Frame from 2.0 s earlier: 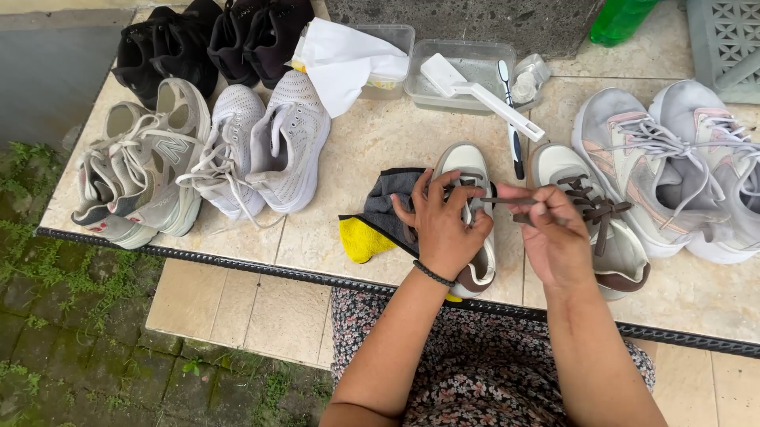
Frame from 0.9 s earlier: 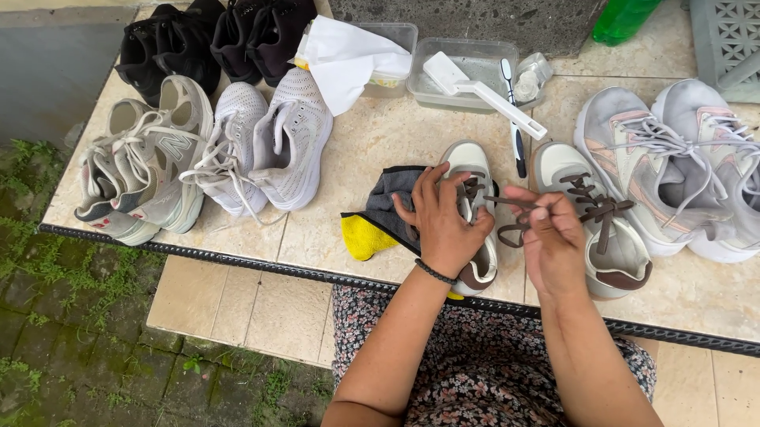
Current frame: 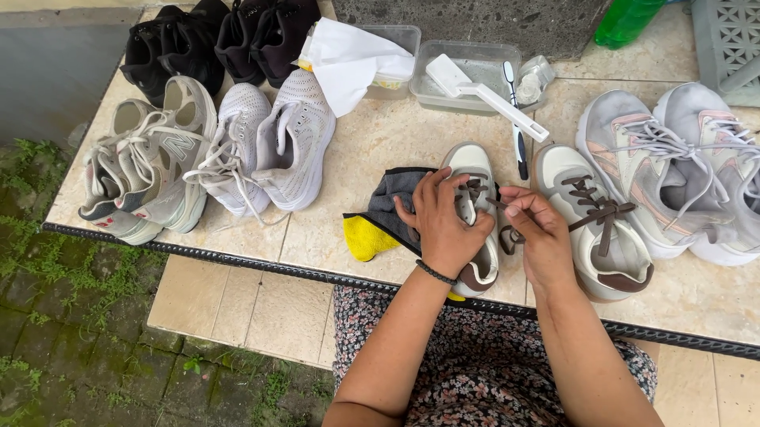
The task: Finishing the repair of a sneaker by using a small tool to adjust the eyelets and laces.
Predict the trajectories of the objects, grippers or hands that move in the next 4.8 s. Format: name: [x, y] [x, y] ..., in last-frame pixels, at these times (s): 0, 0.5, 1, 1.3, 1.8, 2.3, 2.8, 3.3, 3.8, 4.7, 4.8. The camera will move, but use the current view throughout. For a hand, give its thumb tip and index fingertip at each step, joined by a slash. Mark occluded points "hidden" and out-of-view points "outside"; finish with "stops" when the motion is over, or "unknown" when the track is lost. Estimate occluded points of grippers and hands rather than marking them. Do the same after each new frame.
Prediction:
white and grey sneaker with brown heel: [473, 213] [472, 220] [473, 220] [474, 220] [474, 220] [476, 221] [473, 221] [481, 209] [489, 216] [497, 222] [495, 223]
brown shoelace: [501, 211] [488, 199] [487, 197] [485, 195] [490, 200] [488, 199] [477, 195] [485, 190] [495, 207] [503, 220] [501, 220]
left hand: [482, 213]/[467, 179] [484, 223]/[463, 183] [461, 217]/[462, 179] [456, 212]/[464, 188] [491, 228]/[482, 206] [474, 233]/[482, 206] [469, 231]/[469, 205] [452, 227]/[469, 202] [491, 232]/[456, 166] [483, 236]/[472, 240] [479, 235]/[470, 237]
right hand: [508, 206]/[506, 210] [495, 198]/[495, 194] [496, 201]/[497, 199] [504, 201]/[501, 199] [497, 210]/[498, 201] [495, 216]/[502, 200] [484, 244]/[492, 205] [494, 246]/[516, 192] [486, 244]/[529, 182] [514, 229]/[543, 191] [524, 233]/[544, 192]

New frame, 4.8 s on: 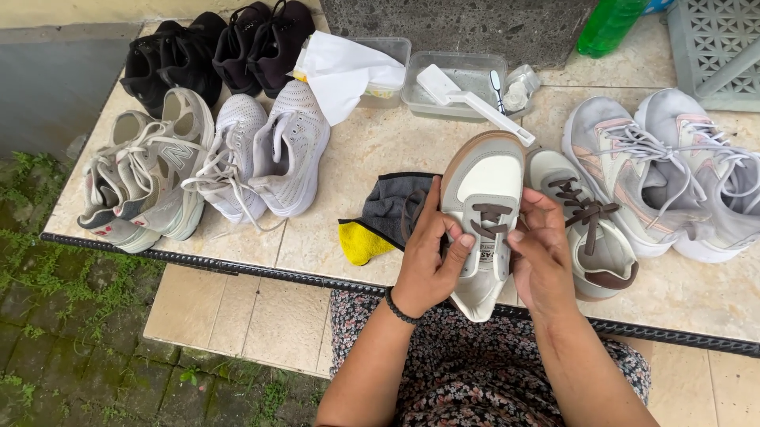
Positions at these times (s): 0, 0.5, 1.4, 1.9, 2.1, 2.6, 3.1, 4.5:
white and grey sneaker with brown heel: [483, 223] [480, 220] [480, 219] [470, 217] [470, 214] [469, 209] [466, 213] [466, 218]
brown shoelace: [489, 221] [488, 217] [486, 213] [476, 204] [476, 201] [476, 188] [493, 208] [519, 219]
left hand: [468, 234]/[460, 237] [466, 231]/[457, 235] [454, 219]/[450, 225] [449, 213]/[443, 219] [447, 208]/[442, 216] [444, 186]/[440, 198] [458, 200]/[455, 190] [500, 198]/[501, 201]
right hand: [512, 232]/[531, 194] [504, 229]/[507, 220] [491, 246]/[512, 217] [498, 226]/[501, 232] [502, 222]/[503, 230] [500, 205]/[499, 212] [499, 204]/[503, 198] [548, 202]/[543, 192]

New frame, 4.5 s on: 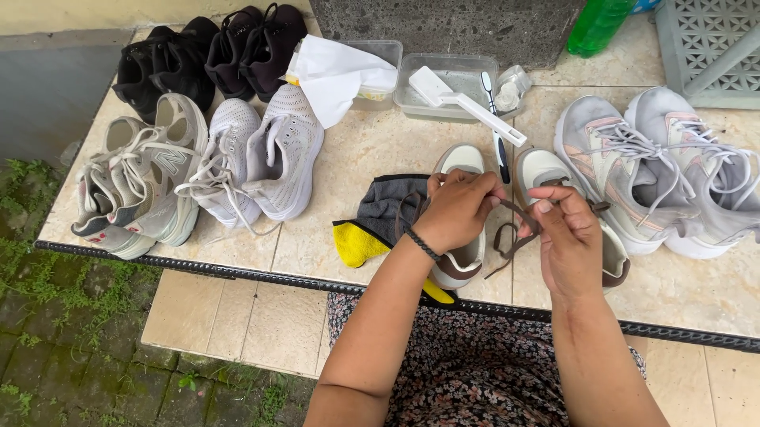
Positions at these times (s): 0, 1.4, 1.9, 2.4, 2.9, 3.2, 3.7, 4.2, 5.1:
brown shoelace: [513, 219] [496, 209] [496, 219] [496, 203] [460, 196] [479, 199] [503, 216] [487, 203] [467, 191]
left hand: [495, 199]/[495, 202] [490, 226]/[494, 201] [492, 233]/[489, 198] [480, 220]/[477, 191] [383, 186]/[378, 169] [453, 204]/[452, 183] [486, 217]/[482, 191] [484, 200]/[472, 178] [437, 199]/[437, 182]
right hand: [542, 203]/[536, 192] [500, 188]/[492, 182] [515, 212]/[496, 174] [533, 188]/[531, 205] [507, 204]/[506, 216] [500, 202]/[503, 165] [539, 213]/[543, 227] [485, 212]/[491, 201] [474, 206]/[470, 203]

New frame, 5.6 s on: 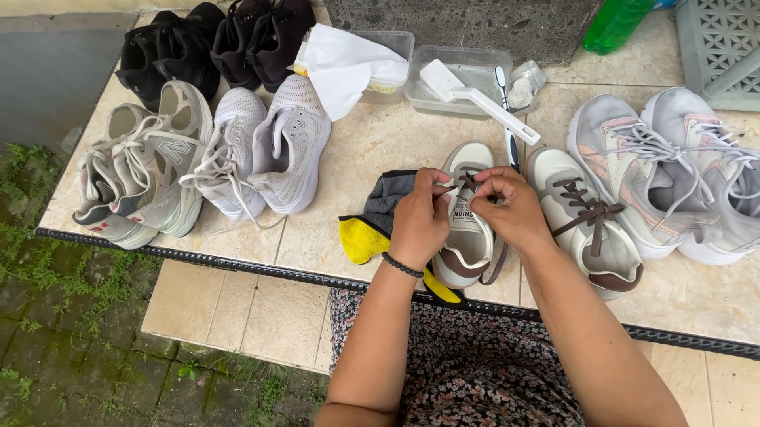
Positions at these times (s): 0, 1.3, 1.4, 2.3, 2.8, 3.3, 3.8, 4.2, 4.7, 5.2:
brown shoelace: [471, 190] [438, 187] [428, 185] [462, 188] [432, 188] [454, 184] [462, 182] stops
left hand: [443, 199]/[444, 182] [393, 177]/[401, 177] [363, 174]/[372, 171] [438, 191]/[436, 195] [361, 169]/[375, 169] [424, 185]/[425, 167] [442, 198]/[439, 196] [442, 197]/[437, 201] [439, 193]/[434, 201] [422, 190]/[432, 202]
right hand: [476, 205]/[472, 201] [450, 219]/[466, 180] [452, 221]/[468, 181] [477, 231]/[497, 219] [496, 236]/[513, 223] [474, 221]/[506, 196] [482, 187]/[489, 177] [482, 202]/[491, 192] [490, 174]/[500, 179] [481, 191]/[488, 185]

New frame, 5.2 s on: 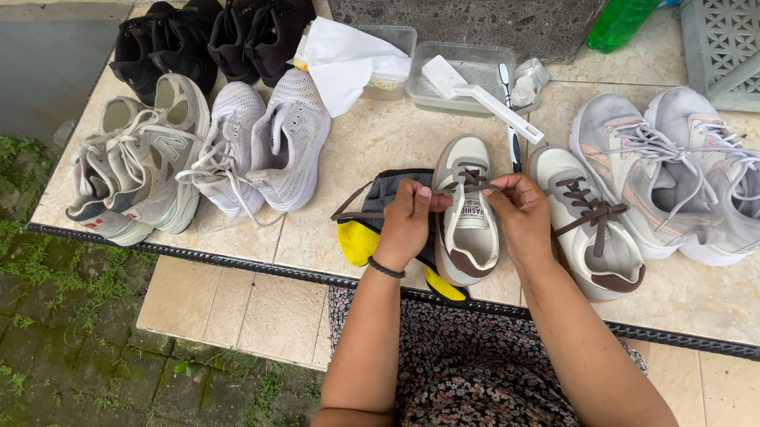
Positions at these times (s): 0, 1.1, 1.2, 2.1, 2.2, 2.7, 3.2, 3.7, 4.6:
brown shoelace: [468, 184] [462, 184] [464, 183] [459, 186] [458, 186] [459, 189] [450, 193] [449, 192] [458, 181]
left hand: [424, 189]/[433, 200] [446, 185]/[444, 199] [431, 187]/[438, 201] [444, 199]/[445, 201] [439, 199]/[443, 200] [462, 207]/[445, 199] [440, 211]/[429, 211] [432, 199]/[434, 206] [448, 173]/[461, 176]
right hand: [483, 190]/[490, 184] [484, 211]/[497, 183] [485, 211]/[496, 184] [462, 206]/[477, 204] [464, 206]/[477, 204] [476, 207]/[492, 196] [485, 207]/[494, 197] [481, 206]/[491, 196] [460, 214]/[476, 193]

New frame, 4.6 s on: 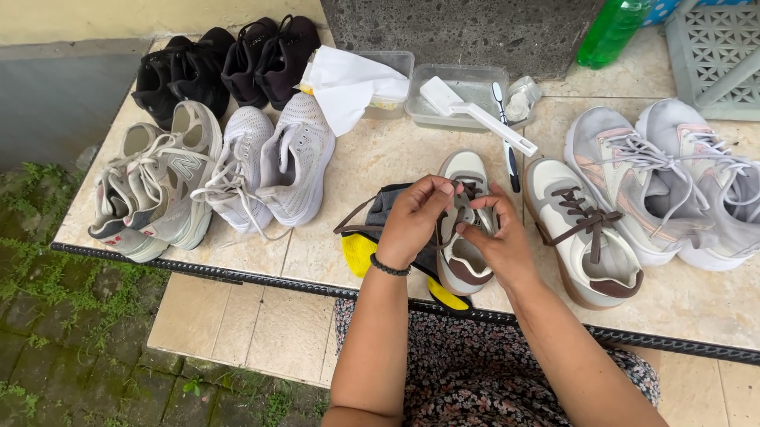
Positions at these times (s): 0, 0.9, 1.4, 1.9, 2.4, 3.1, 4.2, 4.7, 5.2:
brown shoelace: [455, 193] [444, 200] [453, 191] [448, 191] [442, 198] [455, 186] [463, 196] [407, 210] [407, 210]
left hand: [445, 186]/[458, 189] [443, 200]/[437, 211] [428, 199]/[427, 211] [427, 193]/[432, 206] [431, 193]/[433, 204] [420, 200]/[413, 215] [467, 206]/[468, 197] [473, 211]/[464, 197] [474, 210]/[461, 195]
right hand: [458, 225]/[474, 205] [460, 192]/[447, 204] [485, 166]/[479, 182] [469, 171]/[467, 183] [446, 188]/[447, 193] [494, 157]/[498, 160] [478, 214]/[484, 202] [495, 212]/[491, 206] [499, 210]/[494, 205]

